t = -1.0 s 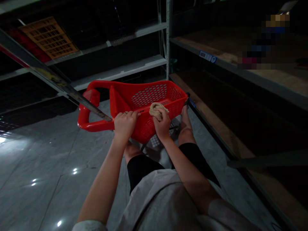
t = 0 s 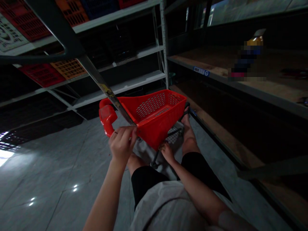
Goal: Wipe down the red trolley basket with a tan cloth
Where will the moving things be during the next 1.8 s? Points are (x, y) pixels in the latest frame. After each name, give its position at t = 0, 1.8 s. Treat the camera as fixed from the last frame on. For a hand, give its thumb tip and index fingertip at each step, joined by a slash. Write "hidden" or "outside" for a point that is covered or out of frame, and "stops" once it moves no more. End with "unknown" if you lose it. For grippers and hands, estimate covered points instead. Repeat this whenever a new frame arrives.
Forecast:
tan cloth: (161, 148) (168, 105)
left hand: (134, 129)/(136, 128) (125, 124)/(125, 132)
right hand: (162, 146)/(161, 143) (169, 109)/(165, 102)

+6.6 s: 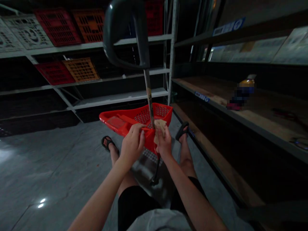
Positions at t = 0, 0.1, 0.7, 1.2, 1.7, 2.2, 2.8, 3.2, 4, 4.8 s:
red shopping trolley: (141, 123) (136, 122) (134, 124) (134, 125) (138, 125) (139, 125) (140, 126) (143, 126) (143, 127) (142, 129)
tan cloth: (160, 127) (151, 110) (158, 117) (159, 108) (156, 117) (159, 123) (155, 124) (170, 116) (170, 119) (159, 129)
left hand: (142, 132)/(145, 127) (143, 130)/(143, 132) (152, 126)/(150, 131) (160, 125)/(158, 129) (141, 123)/(142, 121) (128, 124)/(131, 122) (137, 125)/(136, 125) (135, 125)/(136, 125) (145, 129)/(145, 124) (158, 130)/(152, 114)
right hand: (160, 129)/(160, 124) (157, 111)/(153, 109) (162, 110)/(160, 109) (165, 99)/(162, 93) (167, 112)/(162, 104) (166, 123)/(163, 120) (149, 134)/(147, 129) (182, 124)/(178, 119) (180, 117)/(177, 116) (160, 135)/(159, 118)

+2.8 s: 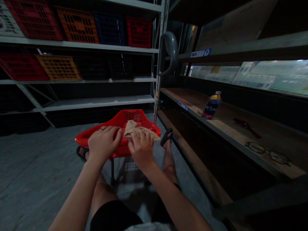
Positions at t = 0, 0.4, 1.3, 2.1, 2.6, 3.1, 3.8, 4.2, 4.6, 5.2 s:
red shopping trolley: (123, 132) (127, 132) (126, 132) (124, 135) (130, 136) (132, 134) (128, 131) (129, 128) (137, 124) (139, 123)
tan cloth: (139, 130) (154, 122) (154, 125) (141, 135) (122, 145) (148, 137) (153, 131) (148, 136) (143, 134) (159, 125)
left hand: (120, 131)/(118, 131) (118, 131)/(118, 130) (128, 135)/(129, 129) (140, 136)/(135, 120) (118, 145)/(123, 133) (147, 141)/(150, 130) (152, 132)/(151, 125) (144, 139)/(148, 131) (142, 131)/(141, 128) (157, 126)/(156, 122)
right hand: (132, 140)/(130, 135) (164, 130)/(162, 125) (163, 124)/(161, 122) (142, 141)/(142, 124) (150, 134)/(144, 128) (162, 128)/(157, 125) (152, 122)/(146, 122) (158, 112)/(154, 114) (165, 112)/(159, 114) (162, 118)/(163, 123)

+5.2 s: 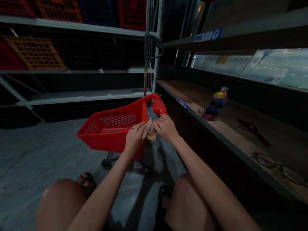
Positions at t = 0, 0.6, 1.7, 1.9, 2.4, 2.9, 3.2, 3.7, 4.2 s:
red shopping trolley: (125, 127) (128, 126) (128, 125) (130, 124) (133, 129) (139, 127) stops
tan cloth: (150, 130) (155, 129) (141, 152) (143, 131) (143, 149) (146, 129) (142, 149) (134, 129) (112, 137)
left hand: (147, 131)/(147, 125) (150, 137)/(156, 131) (142, 153)/(145, 155) (140, 139)/(148, 137) (144, 155)/(151, 152) (136, 138)/(142, 132) (142, 155)/(149, 153) (128, 138)/(137, 133) (112, 141)/(114, 136)
right hand: (154, 122)/(155, 127) (161, 127)/(154, 127) (150, 119)/(150, 121) (150, 119)/(151, 121) (151, 129)/(150, 127) (152, 133)/(148, 129) (153, 133)/(149, 128) (154, 133)/(150, 129) (154, 135)/(150, 128)

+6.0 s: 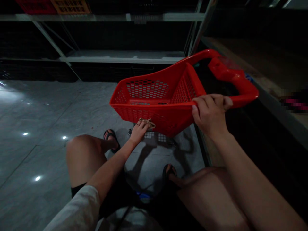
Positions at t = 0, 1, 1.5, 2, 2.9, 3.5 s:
red shopping trolley: (166, 98) (167, 96) (174, 102) (172, 100) (170, 103) (171, 98)
tan cloth: (146, 123) (141, 106) (158, 133) (142, 133) (139, 136) (141, 141)
left hand: (147, 127)/(150, 125) (140, 113)/(142, 108) (157, 137)/(159, 137) (143, 135)/(146, 134) (136, 139)/(140, 138) (143, 148)/(148, 146)
right hand: (193, 106)/(192, 101) (164, 109)/(162, 106) (181, 113)/(179, 110) (156, 119)/(154, 113) (163, 124)/(160, 121) (154, 130)/(154, 131)

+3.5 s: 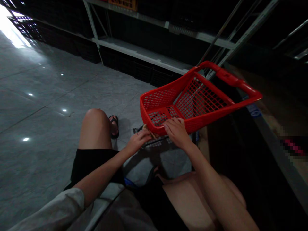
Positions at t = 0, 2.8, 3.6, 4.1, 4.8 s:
red shopping trolley: (188, 104) (182, 104) (177, 99) (167, 99) (156, 102)
tan cloth: (148, 132) (144, 119) (157, 114) (152, 122) (147, 129)
left hand: (148, 138)/(153, 138) (143, 122)/(147, 117) (155, 118)/(158, 112) (150, 124)/(151, 120) (145, 127)/(146, 125)
right hand: (164, 125)/(162, 127) (163, 127)/(158, 128) (158, 121)/(158, 110) (166, 121)/(162, 119) (159, 125)/(156, 118)

